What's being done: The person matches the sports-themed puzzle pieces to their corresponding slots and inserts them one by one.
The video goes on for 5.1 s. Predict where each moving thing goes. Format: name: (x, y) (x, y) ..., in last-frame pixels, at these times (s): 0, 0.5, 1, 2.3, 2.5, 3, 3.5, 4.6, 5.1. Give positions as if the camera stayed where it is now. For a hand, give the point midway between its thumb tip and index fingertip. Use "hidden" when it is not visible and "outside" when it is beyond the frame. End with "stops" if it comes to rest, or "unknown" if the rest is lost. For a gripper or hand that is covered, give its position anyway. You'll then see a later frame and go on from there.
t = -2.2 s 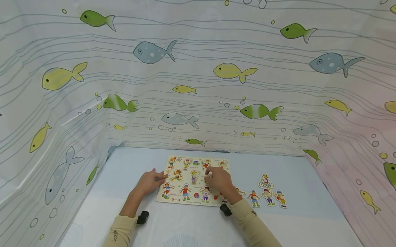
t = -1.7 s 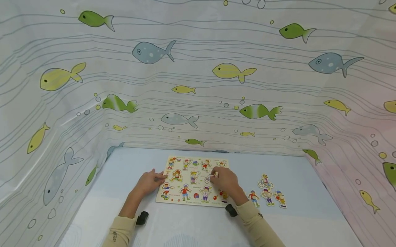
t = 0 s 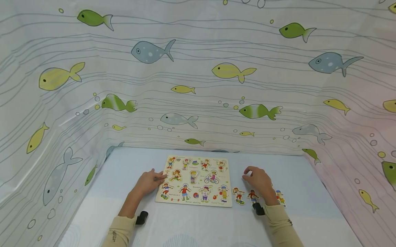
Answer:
cyclist puzzle piece: (265, 182) (264, 182) (264, 183) (262, 180) (260, 179) (250, 177) (238, 174) (219, 175) (215, 176)
right hand: (241, 177) (252, 178) (260, 180) (261, 182) (259, 181) (249, 178) (236, 175) (217, 175) (211, 176)

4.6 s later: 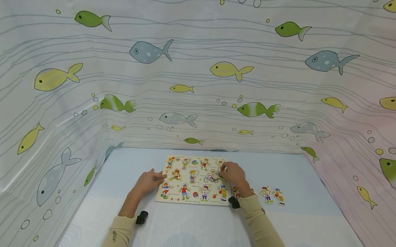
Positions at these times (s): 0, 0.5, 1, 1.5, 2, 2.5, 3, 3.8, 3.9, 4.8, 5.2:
cyclist puzzle piece: (218, 174) (214, 175) (211, 176) stops
right hand: (217, 174) (210, 175) (208, 177) (208, 178) (208, 178) (212, 178) (221, 185) (232, 192) (233, 193) (235, 195) (236, 193)

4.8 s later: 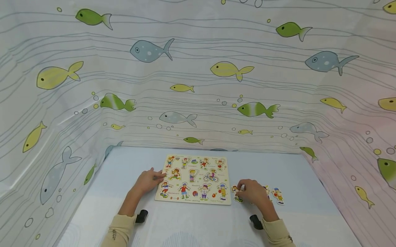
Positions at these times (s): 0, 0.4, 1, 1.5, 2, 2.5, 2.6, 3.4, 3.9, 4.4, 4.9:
skateboarder puzzle piece: (237, 193) (239, 192) (235, 189) (225, 186) (215, 185) (205, 185) (204, 185) (185, 186) (176, 187) (168, 188) (165, 190)
right hand: (234, 194) (236, 192) (232, 189) (221, 186) (211, 186) (202, 185) (200, 185) (183, 186) (172, 187) (165, 189) (162, 189)

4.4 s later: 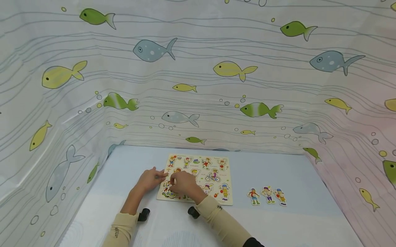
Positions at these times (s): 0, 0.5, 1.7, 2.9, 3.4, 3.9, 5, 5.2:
right hand: (167, 189) (164, 188) (174, 188) (204, 188) (220, 188) (231, 187) (252, 196) (252, 197)

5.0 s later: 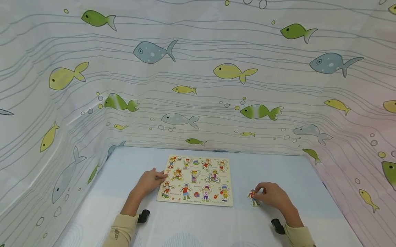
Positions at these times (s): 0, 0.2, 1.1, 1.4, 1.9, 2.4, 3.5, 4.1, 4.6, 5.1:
roller skater puzzle piece with red shirt and blue helmet: (254, 198) (254, 197) (253, 196) (251, 193) (243, 189) (231, 187) (205, 185) (194, 186) (187, 189) (186, 190)
right hand: (252, 197) (252, 198) (251, 197) (249, 194) (240, 190) (228, 188) (202, 186) (190, 188) (184, 189) (182, 191)

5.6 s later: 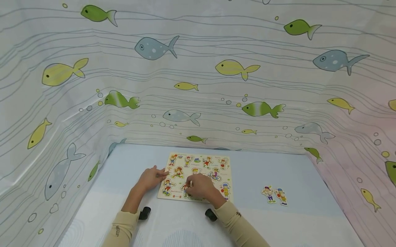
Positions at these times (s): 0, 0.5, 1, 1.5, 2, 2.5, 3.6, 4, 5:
right hand: (183, 190) (183, 190) (197, 184) (211, 182) (220, 183) (231, 185) (255, 192) (261, 196) (265, 195)

